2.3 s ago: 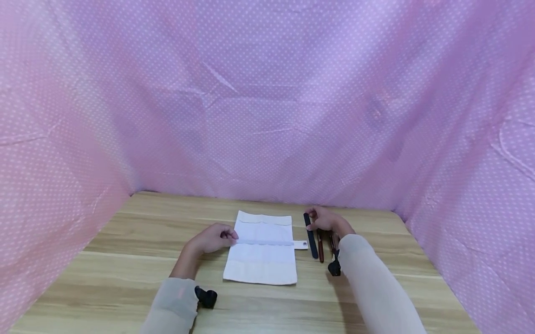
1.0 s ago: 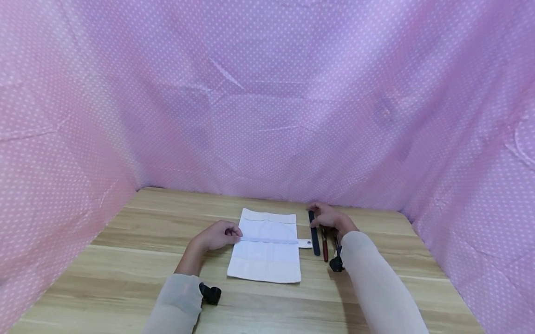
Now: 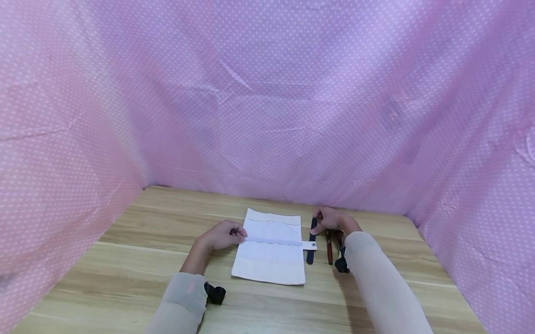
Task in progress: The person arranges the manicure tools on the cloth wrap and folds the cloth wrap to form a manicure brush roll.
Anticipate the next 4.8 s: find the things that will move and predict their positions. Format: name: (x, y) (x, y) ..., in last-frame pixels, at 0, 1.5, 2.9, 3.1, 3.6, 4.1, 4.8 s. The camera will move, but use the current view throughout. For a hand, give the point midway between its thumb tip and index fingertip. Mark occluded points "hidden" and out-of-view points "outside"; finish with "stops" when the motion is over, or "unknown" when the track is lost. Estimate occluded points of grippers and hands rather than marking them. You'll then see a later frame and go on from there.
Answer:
black nail file: (312, 239) (307, 199) (256, 212) (256, 213) (257, 214) (256, 218) (256, 221)
right hand: (313, 228) (309, 176) (261, 189) (261, 190) (263, 193) (263, 198) (261, 201)

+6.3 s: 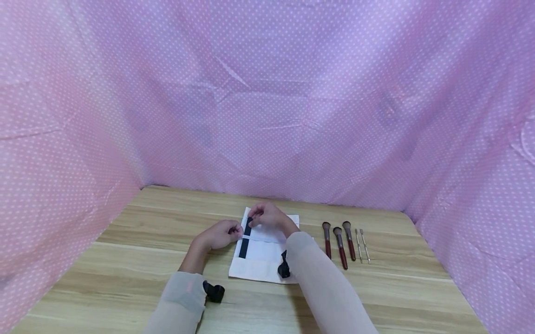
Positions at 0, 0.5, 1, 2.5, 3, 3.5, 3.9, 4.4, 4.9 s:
red-handled brush: (327, 240) (327, 240) (327, 240) (328, 242) (321, 238) (316, 228) (299, 209) (272, 209) (265, 215)
left hand: (237, 237) (237, 238) (237, 237) (252, 244) stops
right hand: (247, 223) (245, 226) (254, 215) (322, 234) (313, 231) (309, 223) (293, 204) (269, 203) (262, 207)

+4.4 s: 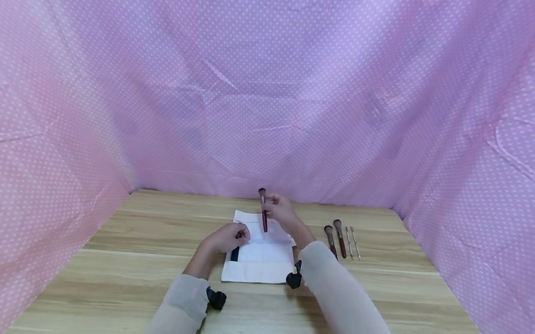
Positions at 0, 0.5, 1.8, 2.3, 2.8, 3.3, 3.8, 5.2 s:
red-handled brush: (263, 210) (256, 216) (252, 229) (251, 235) (251, 240) (251, 245) stops
right hand: (260, 204) (253, 209) (249, 220) (249, 225) (249, 224) (249, 231) (250, 232) (327, 235)

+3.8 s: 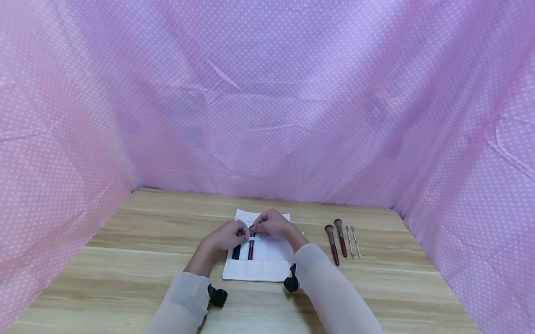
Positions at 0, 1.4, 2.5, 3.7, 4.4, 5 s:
red-handled brush: (333, 245) (332, 244) (321, 243) (319, 237) (304, 219) (281, 215)
left hand: (245, 240) (244, 238) (244, 239) (258, 236) (255, 240) (254, 240)
right hand: (251, 230) (327, 234) (312, 237) (311, 230) (295, 211) (272, 207)

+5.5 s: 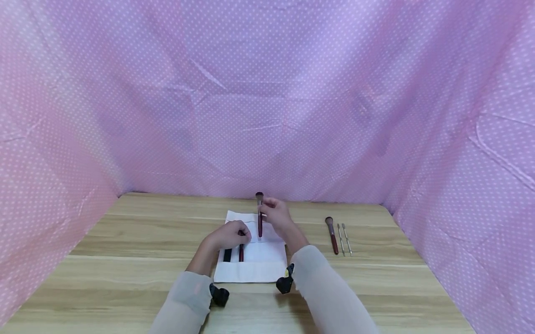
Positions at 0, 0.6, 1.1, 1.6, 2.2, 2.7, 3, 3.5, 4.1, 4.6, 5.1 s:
red-handled brush: (260, 214) (254, 217) (255, 222) (254, 225) (254, 228) (253, 234) (252, 239) (252, 243) stops
right hand: (257, 205) (251, 206) (253, 212) (252, 214) (251, 220) (251, 222) (251, 225) (251, 230) (254, 229) (276, 215) (317, 218)

